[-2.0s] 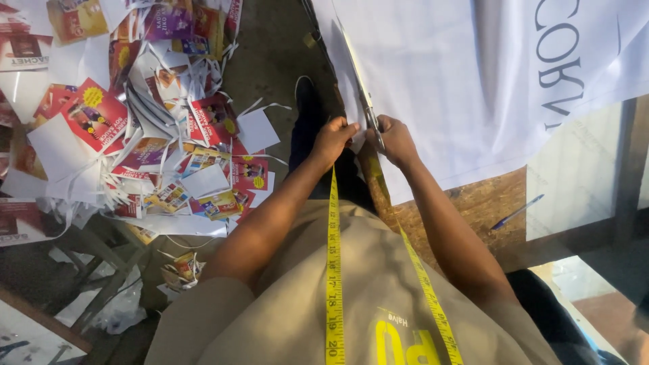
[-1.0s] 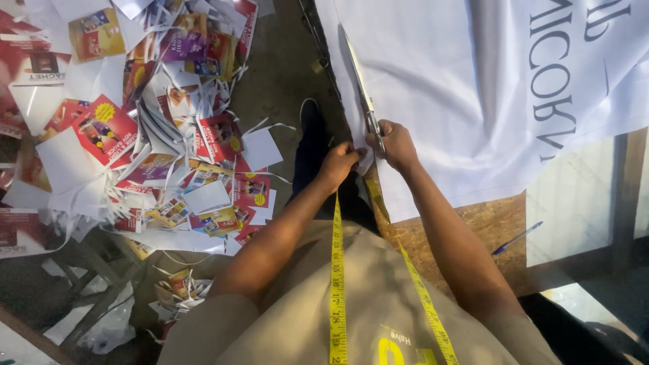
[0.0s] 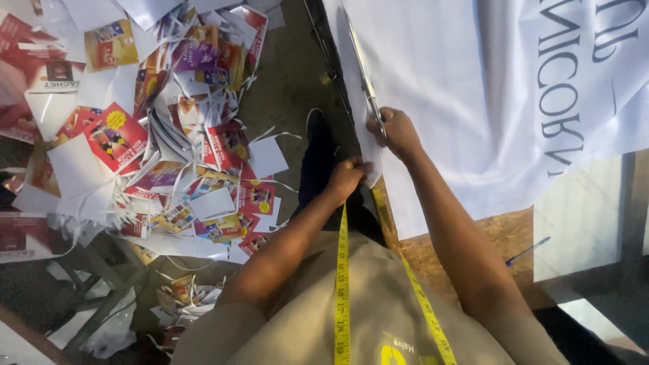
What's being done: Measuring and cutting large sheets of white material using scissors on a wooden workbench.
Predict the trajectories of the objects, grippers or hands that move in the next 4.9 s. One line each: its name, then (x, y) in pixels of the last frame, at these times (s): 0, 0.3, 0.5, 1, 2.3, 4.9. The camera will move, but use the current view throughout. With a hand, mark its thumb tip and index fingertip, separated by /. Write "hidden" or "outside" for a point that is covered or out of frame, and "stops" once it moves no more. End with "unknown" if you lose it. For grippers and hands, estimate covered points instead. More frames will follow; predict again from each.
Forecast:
large metal scissors: (369, 89) (368, 80) (366, 80) (362, 60) (502, 175) (516, 232)
white printed banner sheet: (482, 103) (485, 101) (486, 99) (485, 97) (501, 66) outside
left hand: (375, 163)/(371, 168) (376, 164)/(373, 168) (374, 165)/(373, 167) (376, 167)/(374, 169) (283, 130)/(277, 127) outside
right hand: (365, 124)/(374, 130) (364, 115)/(373, 120) (362, 117)/(371, 122) (357, 97)/(367, 101) (467, 198)/(468, 203) (495, 230)/(510, 227)

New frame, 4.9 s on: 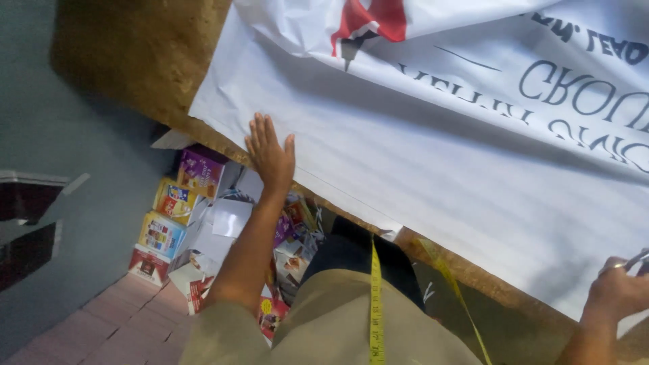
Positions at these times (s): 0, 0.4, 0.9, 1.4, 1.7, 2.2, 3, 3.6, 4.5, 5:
large metal scissors: (637, 261) (478, 260) (477, 261) (484, 282) (465, 266) (440, 257) (434, 244) (424, 237) (405, 230) (401, 227)
white printed banner sheet: (446, 122) (422, 159) (422, 159) (541, 196) (529, 206) (521, 203) (509, 195) (505, 192) (501, 195) (498, 189)
left hand: (290, 135)/(266, 116) (306, 156)/(289, 139) (389, 257)/(376, 244) (402, 242)/(389, 233) (415, 247)/(401, 239) (407, 240)/(410, 239) stops
right hand: (611, 270)/(626, 257) (465, 290)/(471, 289) (485, 300)/(497, 300) (510, 316)/(512, 312) (489, 291)/(493, 290) (460, 281)/(462, 278) (454, 272)/(461, 269) (441, 264)/(449, 260) (426, 258)/(432, 253) (422, 255)/(432, 250)

